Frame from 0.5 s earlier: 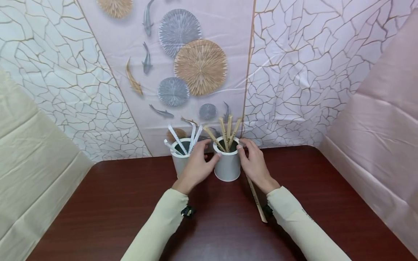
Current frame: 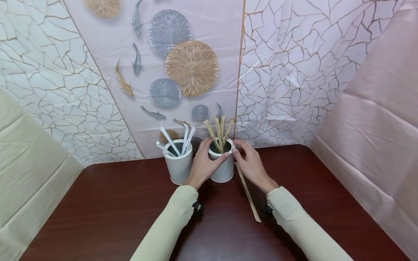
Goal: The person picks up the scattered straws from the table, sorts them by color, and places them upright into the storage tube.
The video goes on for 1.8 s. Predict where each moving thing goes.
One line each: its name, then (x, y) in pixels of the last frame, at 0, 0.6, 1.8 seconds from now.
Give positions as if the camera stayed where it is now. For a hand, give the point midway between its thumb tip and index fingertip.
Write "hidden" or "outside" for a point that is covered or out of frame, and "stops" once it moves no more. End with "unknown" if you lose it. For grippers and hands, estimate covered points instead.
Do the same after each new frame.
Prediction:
brown paper-wrapped straw: (248, 192) (248, 192) (243, 122)
right hand: (237, 145) (248, 178) (252, 124)

